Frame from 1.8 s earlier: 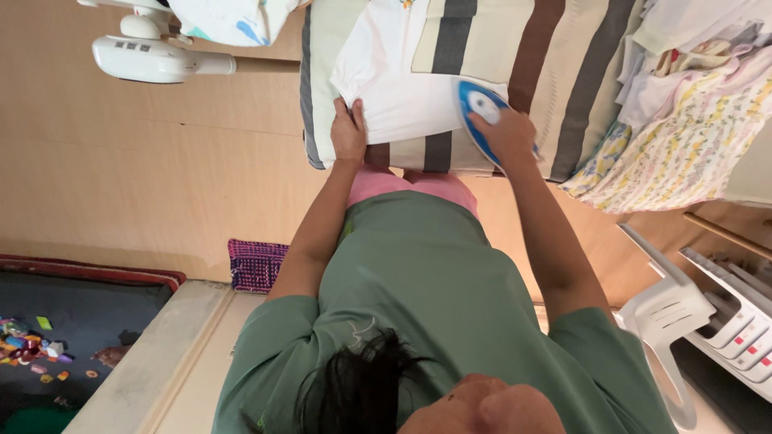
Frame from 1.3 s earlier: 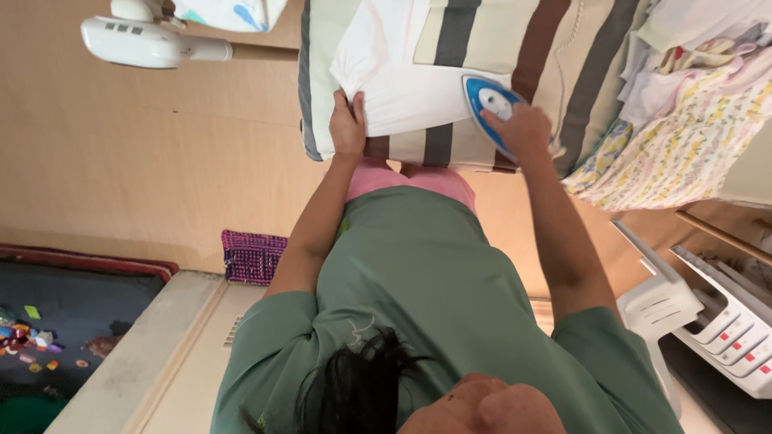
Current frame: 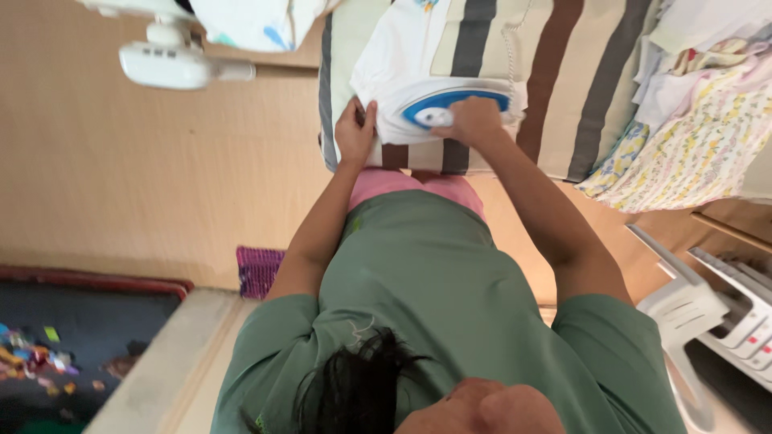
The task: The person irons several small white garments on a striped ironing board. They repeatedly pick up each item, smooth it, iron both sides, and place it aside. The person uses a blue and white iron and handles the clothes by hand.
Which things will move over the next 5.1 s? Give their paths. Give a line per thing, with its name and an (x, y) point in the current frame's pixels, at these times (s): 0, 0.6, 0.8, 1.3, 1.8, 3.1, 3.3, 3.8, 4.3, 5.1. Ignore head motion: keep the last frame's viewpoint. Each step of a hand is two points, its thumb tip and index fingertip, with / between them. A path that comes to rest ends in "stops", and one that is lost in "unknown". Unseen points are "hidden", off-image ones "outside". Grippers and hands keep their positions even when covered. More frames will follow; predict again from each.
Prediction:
blue and white iron: (456, 110) (607, 54) (584, 51) (606, 54) stops
white baby pants: (396, 75) (489, 75) (713, 52) outside outside outside stops
white square washcloth: hidden outside outside outside outside outside outside outside outside (463, 43)
white cloth with yellow fruit print: hidden outside outside outside outside outside outside outside (368, 33) outside
left hand: (375, 102)/(365, 115) (422, 65)/(411, 71) (537, 47)/(525, 23) outside outside (385, 3)/outside outside outside (374, 1)/outside outside
right hand: (435, 133)/(463, 120) (591, 81)/(605, 68) (573, 88)/(590, 68) outside outside (421, 34)/(413, 31) (357, 42)/(350, 43) outside outside (492, 79)/(495, 62)

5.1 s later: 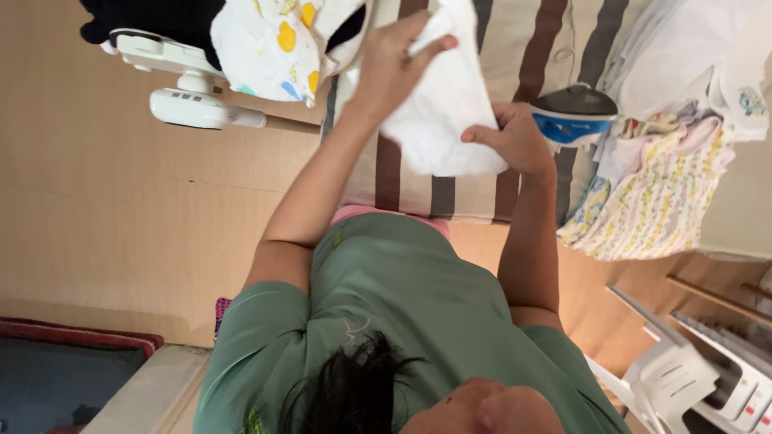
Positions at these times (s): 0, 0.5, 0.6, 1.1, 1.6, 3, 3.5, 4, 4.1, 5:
blue and white iron: (573, 116) (573, 116) (573, 116) (573, 116) (573, 116) (426, 159) (421, 121) (409, 112) (408, 137) (463, 128)
white square washcloth: (444, 106) (453, 163) (449, 160) (428, 142) (432, 144) (419, 132) (415, 147) stops
left hand: (454, 47)/(439, 32) (411, 141)/(399, 140) (410, 126)/(402, 126) (400, 146)/(400, 135) (399, 165)/(396, 139) (367, 175)/(350, 162) (367, 179)/(350, 167) (370, 181)/(353, 169) stops
right hand: (468, 132)/(469, 120) (526, 162)/(522, 158) (519, 142)/(517, 139) (470, 154)/(477, 159) (487, 155)/(505, 154) (422, 186)/(442, 170) (413, 141)/(439, 129) (402, 128)/(426, 118) (401, 147)/(425, 135) (449, 142)/(477, 133)

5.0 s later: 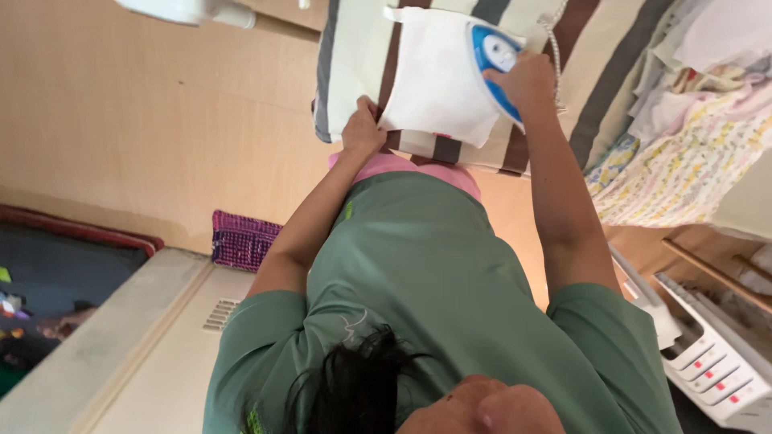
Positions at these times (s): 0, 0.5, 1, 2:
blue and white iron: (503, 70) (486, 109) (503, 98) (511, 61)
white square washcloth: (444, 77) (429, 73) (441, 85) (451, 81)
left hand: (381, 126)/(369, 107) (500, 58)/(499, 32) (521, 48)/(517, 36) (438, 161)/(468, 138)
right hand: (479, 80)/(514, 71) (455, 123)/(482, 116) (476, 98)/(499, 107) (480, 84)/(510, 73)

